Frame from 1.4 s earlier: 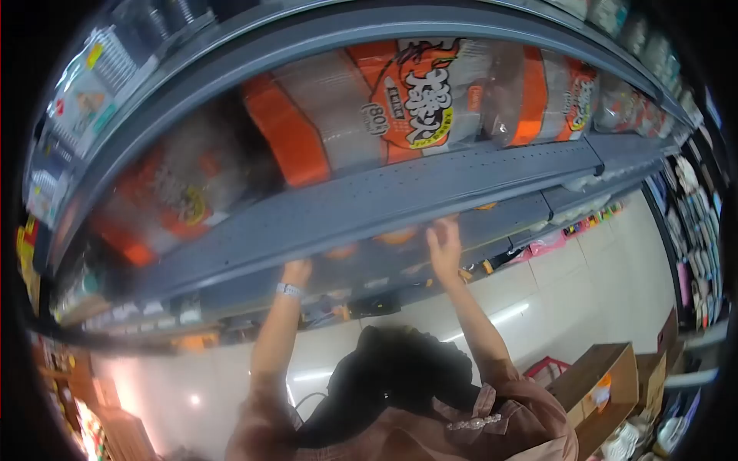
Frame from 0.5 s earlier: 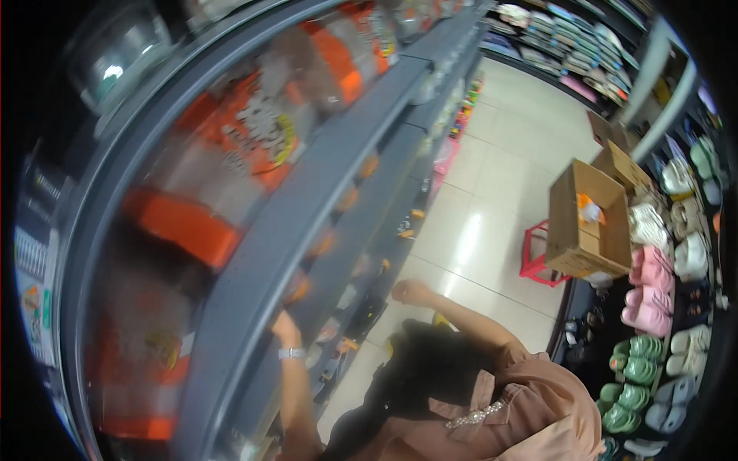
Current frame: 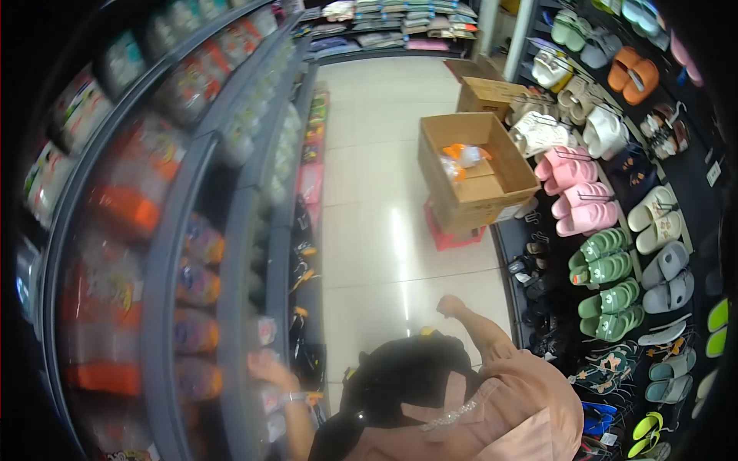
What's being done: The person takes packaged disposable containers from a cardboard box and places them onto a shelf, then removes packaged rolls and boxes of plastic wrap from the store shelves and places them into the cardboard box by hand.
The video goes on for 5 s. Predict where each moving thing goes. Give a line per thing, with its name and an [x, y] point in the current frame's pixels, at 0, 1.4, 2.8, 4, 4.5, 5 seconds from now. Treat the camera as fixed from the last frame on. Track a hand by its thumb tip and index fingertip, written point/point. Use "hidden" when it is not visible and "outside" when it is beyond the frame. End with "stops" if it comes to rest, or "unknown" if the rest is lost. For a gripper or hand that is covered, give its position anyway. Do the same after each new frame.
orange-topped pack of disposable cups: [452, 168] [452, 168] [449, 160] [471, 135] [471, 140] [465, 198]
orange-topped pack of disposable cups: [467, 154] [467, 154] [467, 154] [466, 158] [470, 150] [460, 124]
left hand: [266, 352]/[251, 352] [464, 192]/[461, 190] [464, 160]/[462, 163] [473, 141]/[471, 145] [475, 148]/[472, 149] [471, 211]/[465, 211]
right hand: [440, 307]/[442, 312] [470, 176]/[470, 180] [463, 163]/[459, 166] [476, 151]/[475, 156] [478, 151]/[476, 150] [472, 120]/[464, 117]

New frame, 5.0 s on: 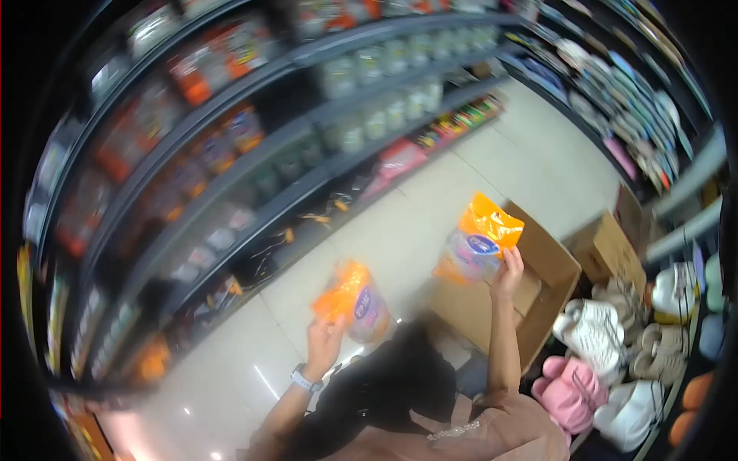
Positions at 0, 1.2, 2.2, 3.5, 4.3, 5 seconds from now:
orange-topped pack of disposable cups: [357, 302] [126, 304] [124, 256] stops
orange-topped pack of disposable cups: [479, 240] [151, 244] [139, 234] stops
left hand: [341, 315]/[344, 309] [124, 313]/[124, 308] [113, 255]/[114, 253] [138, 283]/[134, 282] [157, 352]/[159, 352] [120, 359]/[122, 357]
right hand: [506, 250]/[503, 239] [148, 221]/[146, 221] [146, 244]/[147, 240] [149, 249]/[149, 248] [132, 285]/[130, 283] [60, 317]/[56, 316]

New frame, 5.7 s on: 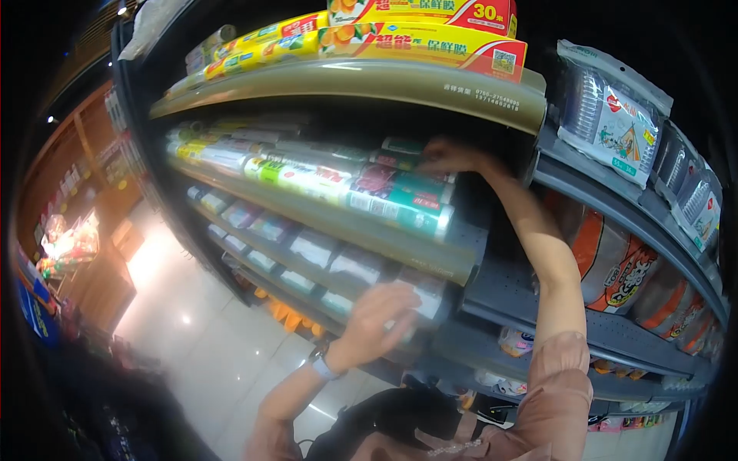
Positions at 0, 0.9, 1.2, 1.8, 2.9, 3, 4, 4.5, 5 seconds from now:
teal roll of plastic bags: [409, 148] [453, 156] [470, 175] [495, 371] hidden hidden hidden hidden hidden
left hand: [410, 312]/[414, 303] [424, 237]/[424, 199] [424, 240]/[423, 200] [459, 400]/[481, 375] unknown
right hand: [418, 173]/[428, 168] [458, 157]/[466, 152] [465, 187]/[490, 189] [457, 420]/[475, 383] unknown

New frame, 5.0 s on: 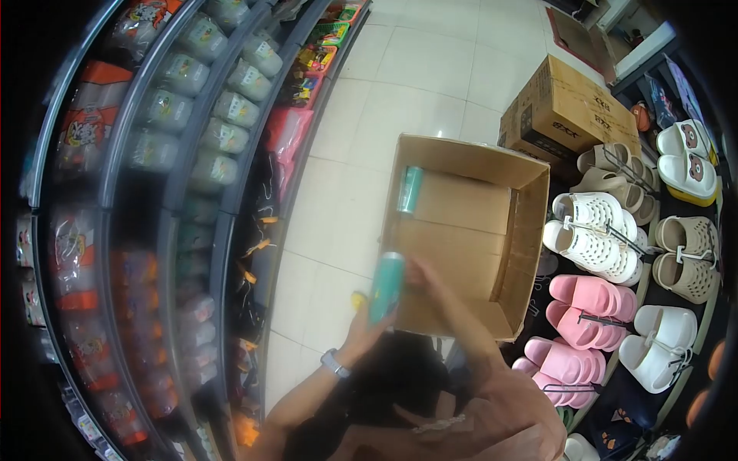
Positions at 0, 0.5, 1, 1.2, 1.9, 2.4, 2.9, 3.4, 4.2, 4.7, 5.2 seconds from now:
teal roll of plastic bags: [385, 288] [428, 234] [439, 178] stops
left hand: [395, 314]/[383, 300] [389, 318]/[383, 304] [339, 356]/[338, 348] [310, 398]/[309, 390] outside outside outside outside outside outside outside
right hand: [413, 258]/[407, 259] [426, 228]/[422, 234] [422, 252]/[423, 260] [366, 285]/[365, 283] outside/[269, 460] outside outside outside outside outside outside

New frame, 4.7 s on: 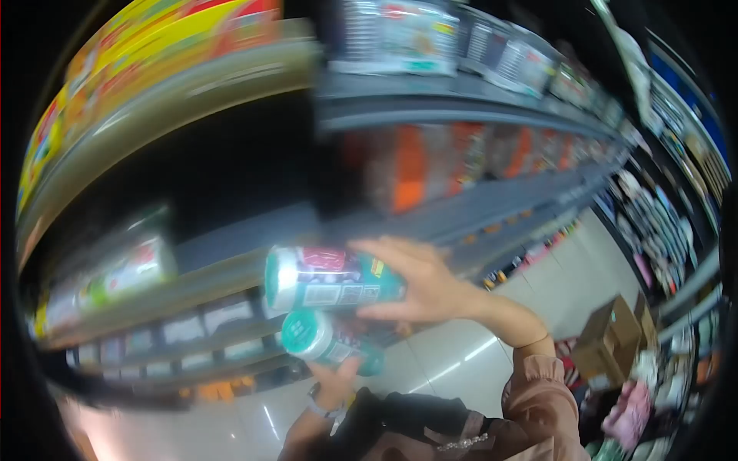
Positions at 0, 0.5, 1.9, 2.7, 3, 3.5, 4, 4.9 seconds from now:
teal roll of plastic bags: [331, 342] [542, 368] [619, 335] [606, 353] [606, 353] [606, 353] [606, 353] hidden
teal roll of plastic bags: [334, 280] [565, 374] [634, 336] [612, 342] [617, 331] [609, 321] [623, 326] hidden
left hand: [356, 358]/[331, 315] [561, 369]/[558, 357] [628, 337]/[624, 329] [612, 333]/[609, 323] [615, 333]/[610, 323] [615, 331]/[611, 324] [603, 342]/[598, 338] [534, 399]/[524, 400]
right hand: [364, 312]/[357, 244] [564, 383]/[547, 372] [635, 339]/[626, 335] [610, 340]/[606, 346] [615, 329]/[619, 330] [606, 323]/[605, 325] [610, 327]/[609, 325] [530, 407]/[525, 408]

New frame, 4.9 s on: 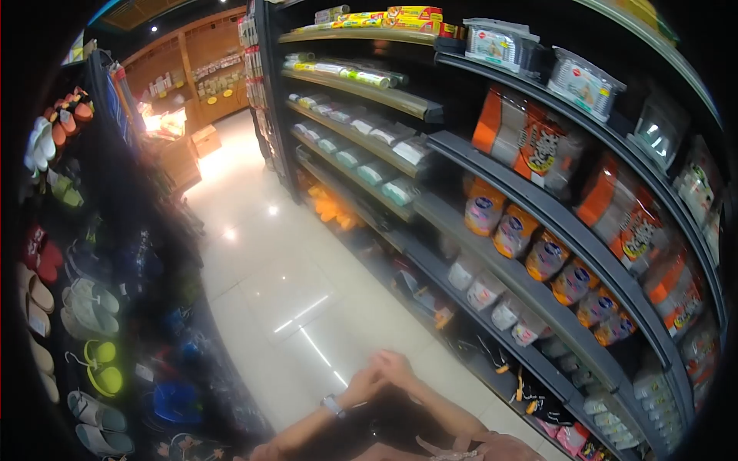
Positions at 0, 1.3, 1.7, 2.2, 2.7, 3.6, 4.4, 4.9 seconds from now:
green and white roll labeled 120: [364, 77] [364, 77] [364, 77] [364, 77] [363, 78] [351, 70] [375, 273] [417, 428]
white roll with dark red label: hidden [368, 70] [368, 70] [368, 70] [363, 68] [359, 55] [380, 286] [404, 445]
white roll with dark green end: hidden [374, 70] [403, 74] [401, 73] [381, 60] hidden hidden hidden
left hand: [386, 381]/[384, 370] [354, 94]/[354, 83] [362, 92]/[362, 83] [362, 91]/[361, 84] [361, 90]/[360, 82] [359, 95]/[361, 85] [344, 282]/[362, 298] [384, 428]/[392, 439]
right hand: [375, 357]/[374, 358] [387, 77]/[394, 73] [410, 80]/[418, 78] [409, 78]/[417, 75] [365, 77]/[373, 77] [358, 76]/[366, 69] [331, 279]/[349, 290] [374, 413]/[389, 429]

